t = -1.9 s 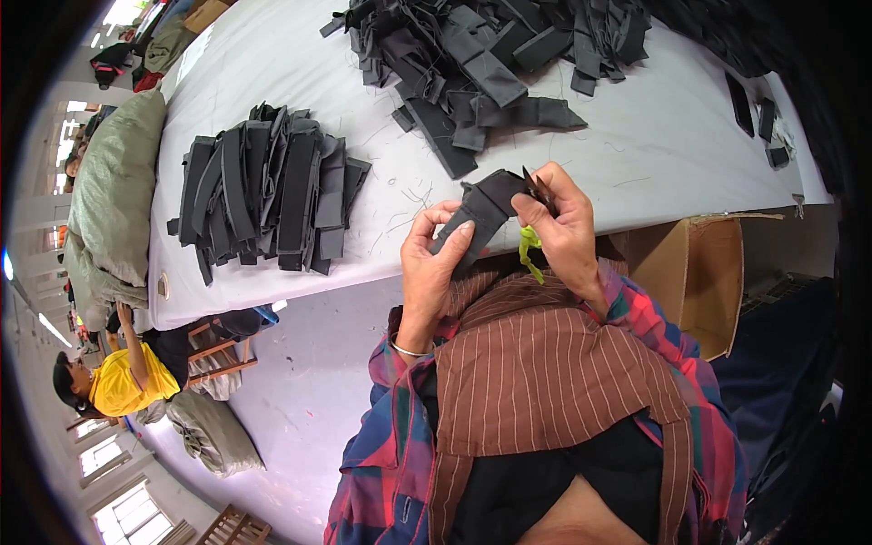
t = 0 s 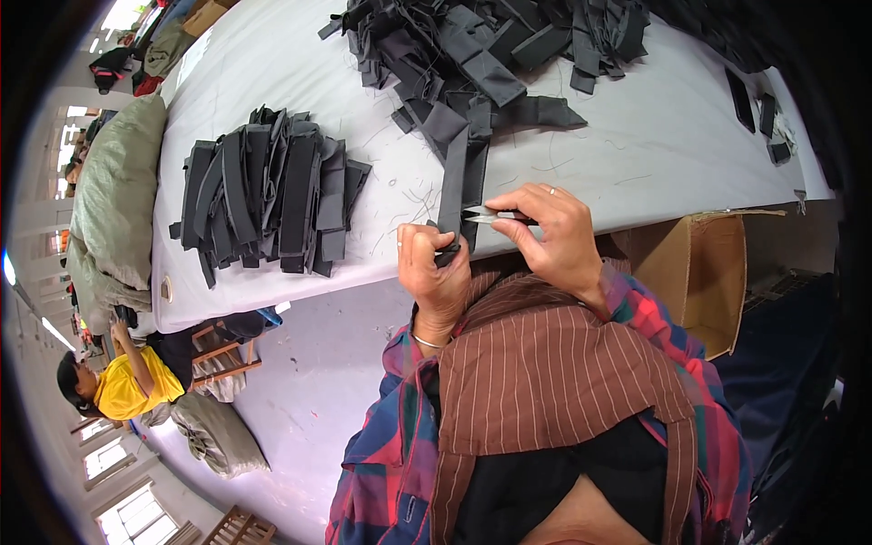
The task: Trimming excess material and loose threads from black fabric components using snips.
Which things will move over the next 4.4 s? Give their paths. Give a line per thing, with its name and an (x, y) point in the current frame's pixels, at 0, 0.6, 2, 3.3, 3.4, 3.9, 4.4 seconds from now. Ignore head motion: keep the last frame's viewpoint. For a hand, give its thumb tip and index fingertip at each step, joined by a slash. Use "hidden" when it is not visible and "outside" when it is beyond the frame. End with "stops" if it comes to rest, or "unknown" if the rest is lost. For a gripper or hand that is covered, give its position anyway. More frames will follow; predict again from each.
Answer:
dark grey fabric strip: hidden (462, 192) (415, 174) (459, 205) (458, 205) (460, 205) (451, 202)
thread snips with green ribbon: (499, 215) (497, 220) (510, 193) (498, 210) (511, 221) (518, 237) (509, 249)
right hand: (497, 223)/(500, 210) (497, 230)/(496, 211) (493, 207)/(492, 181) (489, 226)/(491, 207) (507, 234)/(504, 214) (523, 246)/(518, 233) (506, 257)/(511, 246)

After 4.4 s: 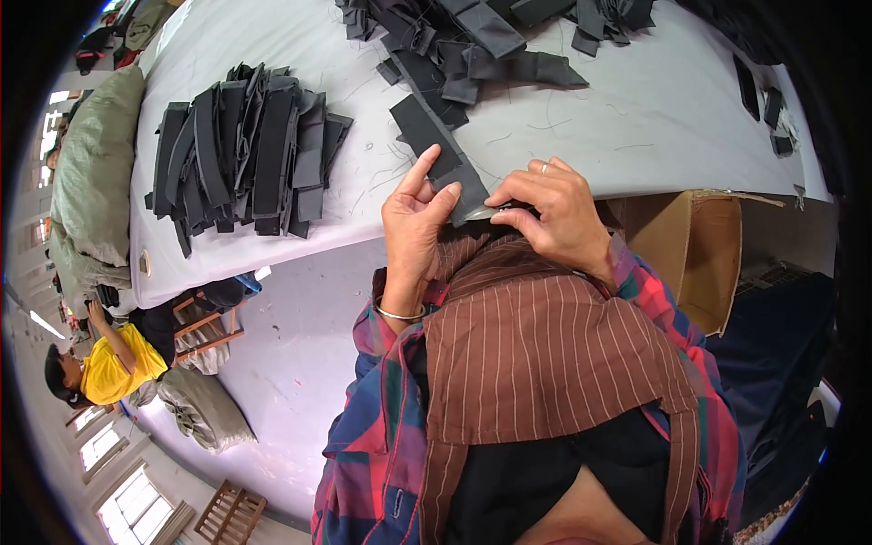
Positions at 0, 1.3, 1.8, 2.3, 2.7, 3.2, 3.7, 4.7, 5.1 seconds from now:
dark grey fabric strip: (439, 157) (455, 174) (494, 218) (477, 209) (475, 206) (476, 208) (475, 208) (472, 209) (477, 194)
thread snips with green ribbon: (501, 208) (518, 203) (524, 146) (507, 164) (509, 136) (503, 138) (508, 141) (495, 144) (501, 113)
left hand: (458, 188)/(435, 151) (453, 191)/(440, 155) (452, 171)/(439, 130) (457, 161)/(476, 148) stops
right hand: (499, 217)/(504, 205) (520, 223)/(516, 199) (497, 164)/(496, 161) (493, 167)/(489, 158) (509, 147)/(505, 125) (505, 146)/(505, 131) (508, 146)/(511, 134) (485, 165)/(481, 140) (475, 116)/(480, 121)

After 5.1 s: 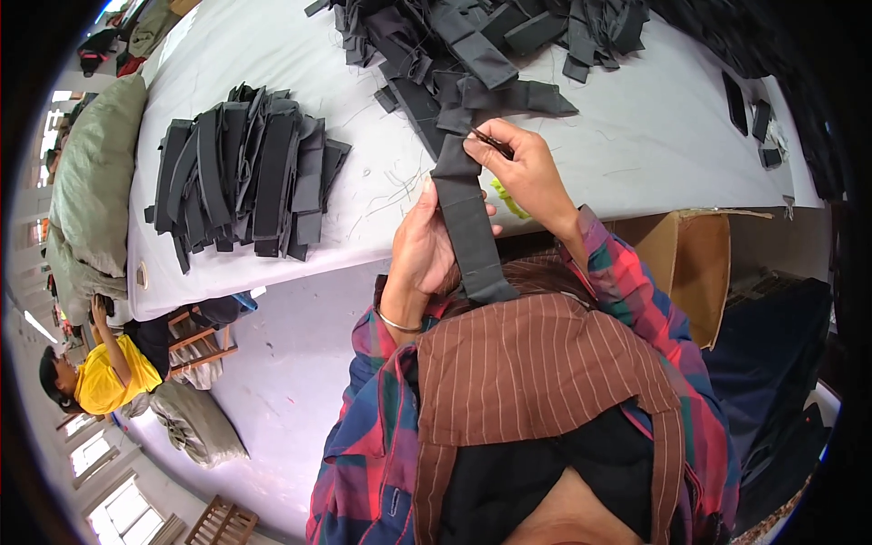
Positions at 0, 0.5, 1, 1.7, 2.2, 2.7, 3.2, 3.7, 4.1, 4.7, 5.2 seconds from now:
dark grey fabric strip: (469, 222) (470, 218) (446, 184) (432, 192) (400, 177) (410, 180) (413, 183) (423, 182) (416, 175) (456, 214) (470, 222)
thread snips with green ribbon: (492, 143) (516, 158) (517, 192) (512, 193) (511, 191) (509, 195) (486, 198) (481, 192) (488, 195) (484, 192) (476, 198)
left hand: (422, 182)/(465, 176) (472, 228)/(467, 174) (440, 220)/(383, 153) (413, 187)/(418, 171) (437, 193)/(384, 156) (456, 207)/(397, 162) (456, 211)/(405, 168) (461, 212)/(413, 168) (456, 202)/(409, 161) (450, 206)/(422, 164) (463, 218)/(443, 171)
right hand: (468, 146)/(472, 151) (499, 161)/(495, 186) (489, 213)/(499, 212) (492, 209)/(497, 204) (510, 193)/(507, 181) (505, 198)/(507, 190) (477, 197)/(474, 186) (483, 194)/(482, 192) (492, 195)/(488, 187) (486, 201)/(485, 180) (481, 200)/(480, 188)

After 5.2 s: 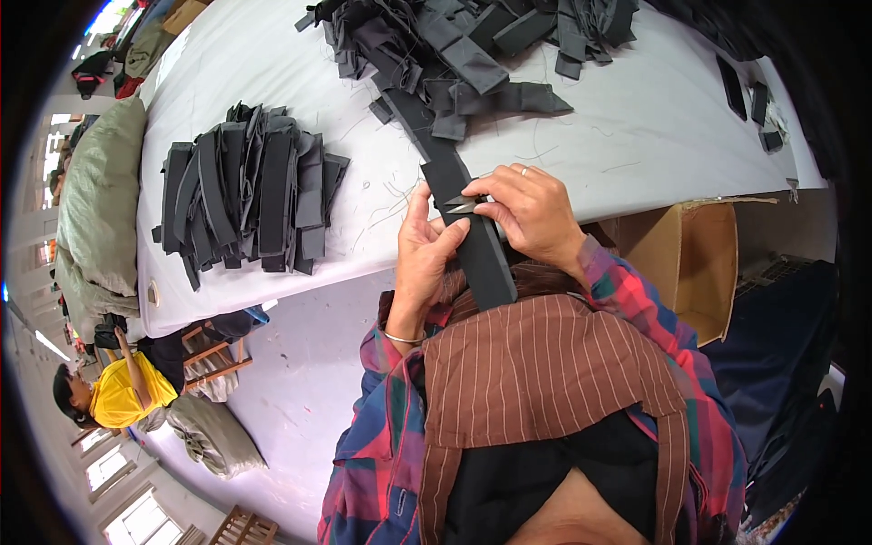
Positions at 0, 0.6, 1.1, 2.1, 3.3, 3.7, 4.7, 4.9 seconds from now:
dark grey fabric strip: (471, 229) (475, 237) (479, 239) (477, 252) (473, 249) (483, 254) stops
thread snips with green ribbon: (476, 204) (484, 163) (496, 173) (505, 261) (494, 249) (492, 235) stops
left hand: (464, 225)/(442, 179) (471, 230)/(448, 176) (475, 232)/(457, 178) (453, 224)/(465, 205) (467, 233)/(452, 195) (482, 253)/(460, 200) (486, 257)/(467, 200) (485, 259)/(468, 202)
right hand: (481, 206)/(479, 195) (487, 167)/(486, 158) (494, 177)/(485, 168) (512, 247)/(495, 234) (499, 253)/(504, 243) (495, 233)/(503, 225) stops

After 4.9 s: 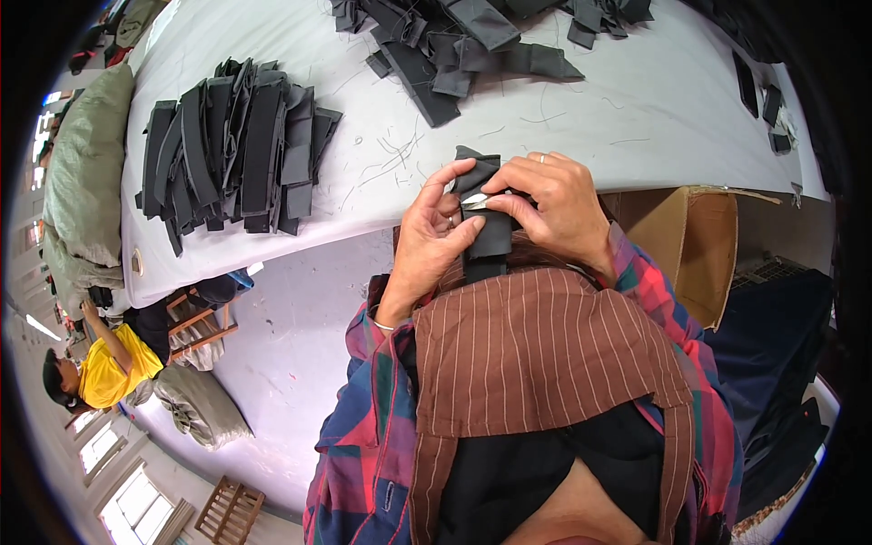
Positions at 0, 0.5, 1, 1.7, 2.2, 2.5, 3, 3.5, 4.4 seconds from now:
dark grey fabric strip: (486, 221) (478, 213) (475, 213) (472, 215) (491, 204) (488, 176) (482, 170) (469, 194) (471, 206)
thread snips with green ribbon: (489, 200) (519, 175) (526, 196) (520, 197) (504, 158) (519, 104) (509, 183) (524, 139) (519, 168)
left hand: (483, 223)/(468, 162) (473, 218)/(450, 169) (468, 222)/(445, 168) (466, 222)/(442, 167) (489, 214)/(451, 144) (482, 183)/(475, 151) (452, 165)/(465, 174) (450, 165)/(463, 174) (457, 177)/(466, 190)
right hand: (494, 200)/(504, 192) (521, 179)/(520, 171) (525, 195)/(527, 189) (518, 198)/(520, 192) (487, 159)/(491, 146) (495, 115)/(498, 120) (511, 176)/(490, 163) (532, 152)/(524, 124) (528, 177)/(521, 162)

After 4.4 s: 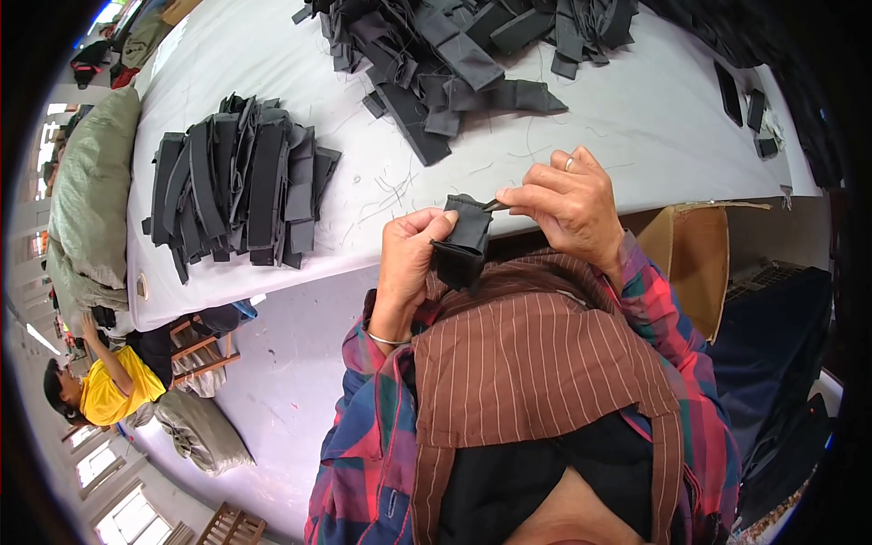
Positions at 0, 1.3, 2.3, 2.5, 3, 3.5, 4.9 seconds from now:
dark grey fabric strip: (463, 240) (442, 204) (446, 201) (447, 203) (442, 199) (450, 199) (470, 194)
thread snips with green ribbon: (505, 203) (502, 227) (480, 230) (498, 207) (496, 246) (510, 227) (511, 181)
left hand: (449, 214)/(458, 225) (452, 228)/(430, 227) (457, 228)/(437, 226) (458, 227)/(439, 224) (445, 218)/(429, 204) (450, 222)/(442, 204) (477, 238)/(475, 225)
right hand: (514, 211)/(507, 197) (506, 228)/(508, 217) (481, 237)/(490, 222) (486, 218)/(492, 198) (494, 242)/(481, 236) (498, 239)/(496, 215) (488, 200)/(496, 167)

